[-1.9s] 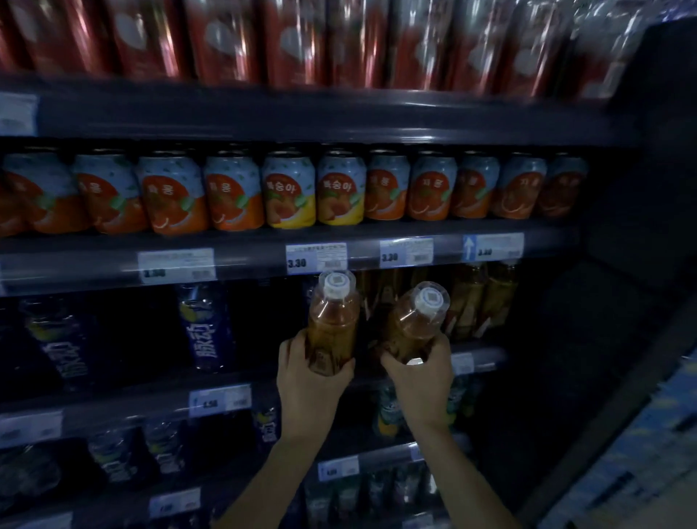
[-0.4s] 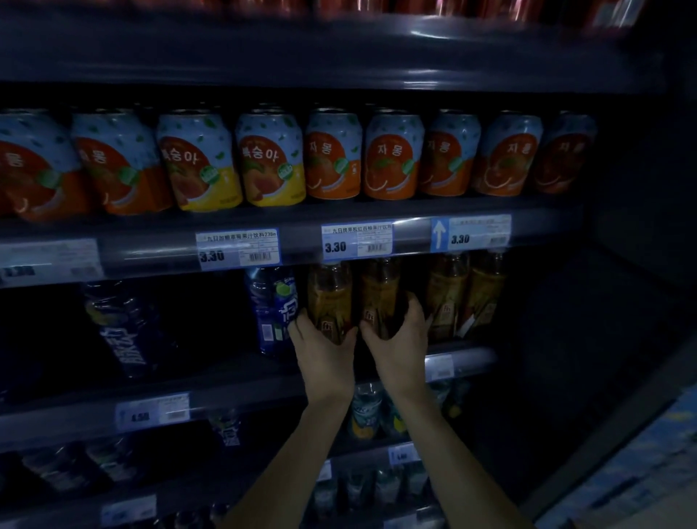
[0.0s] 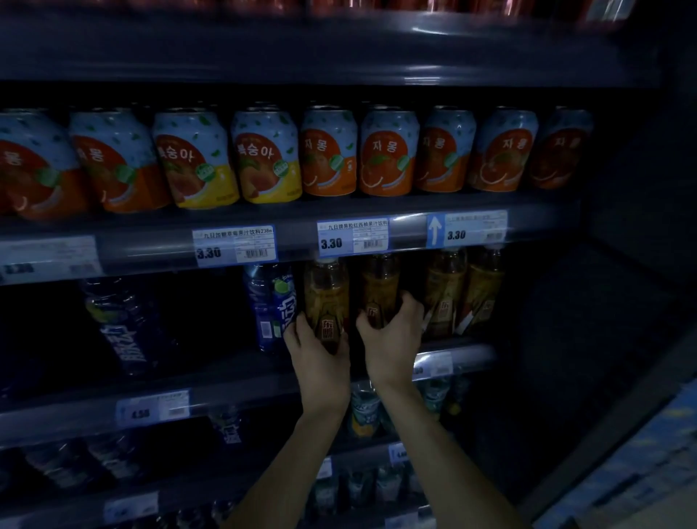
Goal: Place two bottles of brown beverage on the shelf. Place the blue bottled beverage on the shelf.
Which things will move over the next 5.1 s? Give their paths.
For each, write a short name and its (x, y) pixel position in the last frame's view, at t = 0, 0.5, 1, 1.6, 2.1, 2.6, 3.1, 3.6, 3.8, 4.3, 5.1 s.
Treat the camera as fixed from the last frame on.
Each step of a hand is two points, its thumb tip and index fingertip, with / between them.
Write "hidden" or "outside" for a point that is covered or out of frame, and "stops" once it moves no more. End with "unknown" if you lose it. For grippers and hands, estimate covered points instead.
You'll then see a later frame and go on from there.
brown tea bottle with white cap: (327, 301) (331, 300) (348, 300) (353, 300) (357, 304) stops
brown tea bottle with white cap: (381, 291) (386, 292) (394, 294) (398, 297) stops
blue drink bottle with yellow fruit label: (122, 327) (122, 327) (122, 327) (122, 327) (122, 327) (122, 327) (122, 327) outside outside (38, 337) (70, 332)
left hand: (343, 329)/(305, 309) (348, 328)/(309, 310) (361, 330)/(328, 310) (364, 333)/(331, 308) (318, 350)/(291, 324) (173, 370)/(146, 349) (18, 376)/outside outside outside (38, 362)/(11, 347) (74, 364)/(52, 348)
right hand: (362, 310)/(398, 290) (363, 313)/(408, 290) (373, 313)/(416, 292) (375, 319)/(418, 299) (338, 330)/(372, 311) (226, 346)/(257, 321) (120, 352)/(160, 321) (103, 349)/(163, 317) (110, 346)/(169, 317) (109, 351)/(154, 324) (105, 358)/(148, 326)

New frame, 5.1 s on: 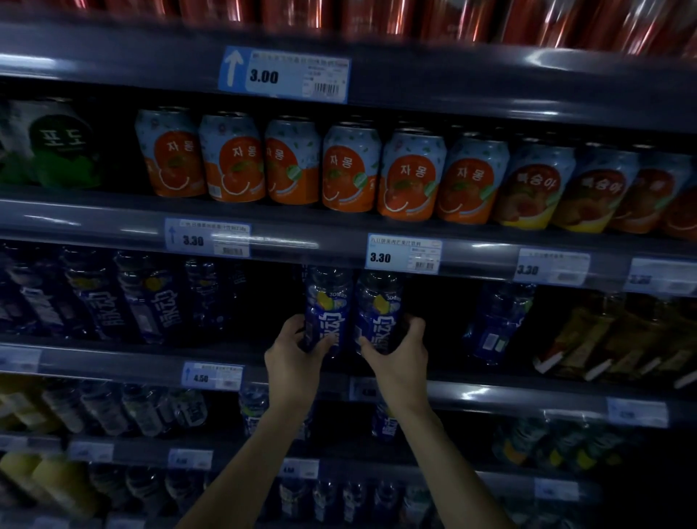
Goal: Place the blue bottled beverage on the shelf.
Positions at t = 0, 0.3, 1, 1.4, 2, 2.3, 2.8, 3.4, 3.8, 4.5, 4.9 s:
blue drink bottle with lime label: (499, 323) (499, 323) (499, 323) (502, 320) (499, 318) (499, 320) (476, 327) (400, 384) (337, 439) (336, 438) (343, 414)
left hand: (334, 337)/(313, 319) (336, 339)/(322, 320) (439, 376)/(418, 347) (464, 386)/(437, 360) (470, 394)/(437, 364) (458, 398)/(426, 365) (421, 406)/(390, 373) (339, 433)/(312, 397) (277, 462)/(254, 428) (263, 459)/(247, 434) (258, 437)/(241, 418)
right hand: (358, 337)/(394, 317) (360, 337)/(395, 314) (477, 342)/(503, 328) (480, 329)/(515, 305) (477, 328)/(513, 307) (473, 338)/(512, 315) (450, 356)/(494, 321) (371, 420)/(418, 382) (310, 472)/(351, 435) (313, 460)/(347, 442) (321, 429)/(353, 416)

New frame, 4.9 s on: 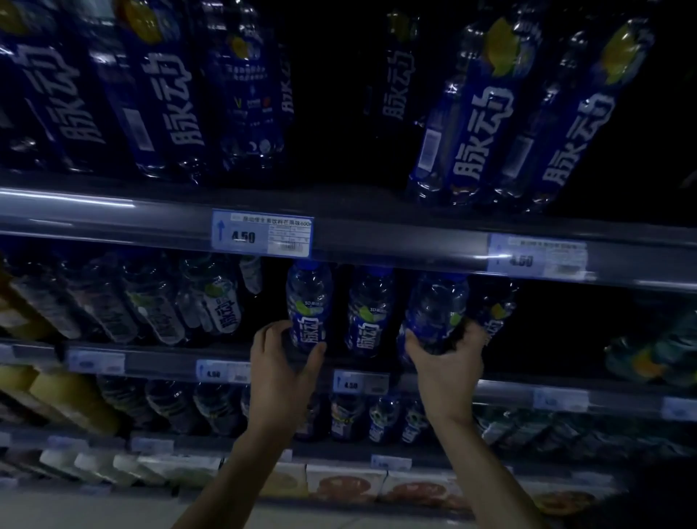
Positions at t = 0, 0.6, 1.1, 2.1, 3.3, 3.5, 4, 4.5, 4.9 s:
left hand: (320, 341)/(293, 318) (320, 327)/(283, 305) (321, 323)/(285, 303) (328, 333)/(291, 311) (374, 396)/(355, 363) (375, 393)/(355, 362) (408, 404)/(391, 368) (479, 398)/(453, 355) (472, 388)/(450, 363)
right hand: (404, 333)/(447, 317) (404, 325)/(449, 313) (360, 336)/(396, 316) (386, 340)/(412, 322) (401, 332)/(436, 319) (396, 331)/(432, 318) (453, 340)/(475, 324) (468, 325)/(508, 302) (472, 325)/(503, 303)

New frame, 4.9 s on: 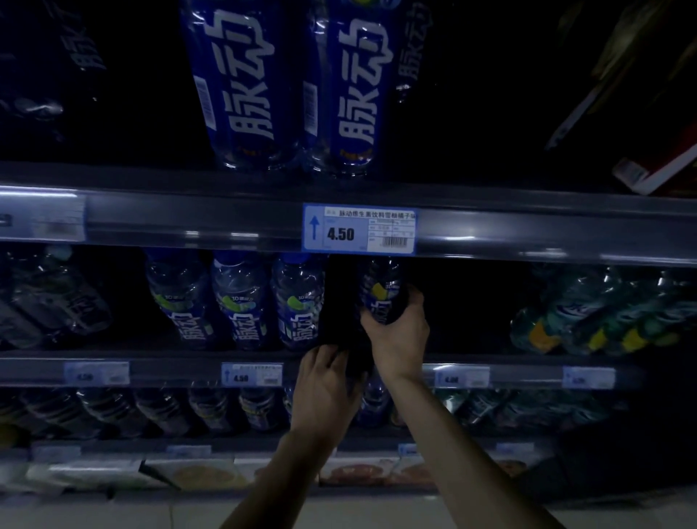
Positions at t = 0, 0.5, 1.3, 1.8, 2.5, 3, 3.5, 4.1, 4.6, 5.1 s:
blue drink bottle with yellow fruit label: (381, 292) (382, 296) (391, 324) (404, 323) (542, 57) (489, 32) (472, 53) (467, 50) (459, 52) (465, 41)
left hand: (362, 373)/(345, 348) (362, 376)/(345, 347) (341, 359)/(318, 320) (314, 334)/(298, 280) (401, 209)/(365, 134) (381, 219)/(347, 157) (353, 240)/(320, 180) (349, 234)/(318, 175) (340, 238)/(311, 183) (342, 216)/(316, 165)
right hand: (361, 307)/(394, 282) (357, 312)/(398, 290) (363, 359)/(411, 326) (355, 377)/(442, 322) (479, 126)/(574, 66) (453, 44)/outside (435, 73)/(507, 37) (424, 93)/(506, 44) (421, 92)/(492, 48) (421, 90)/(499, 38)

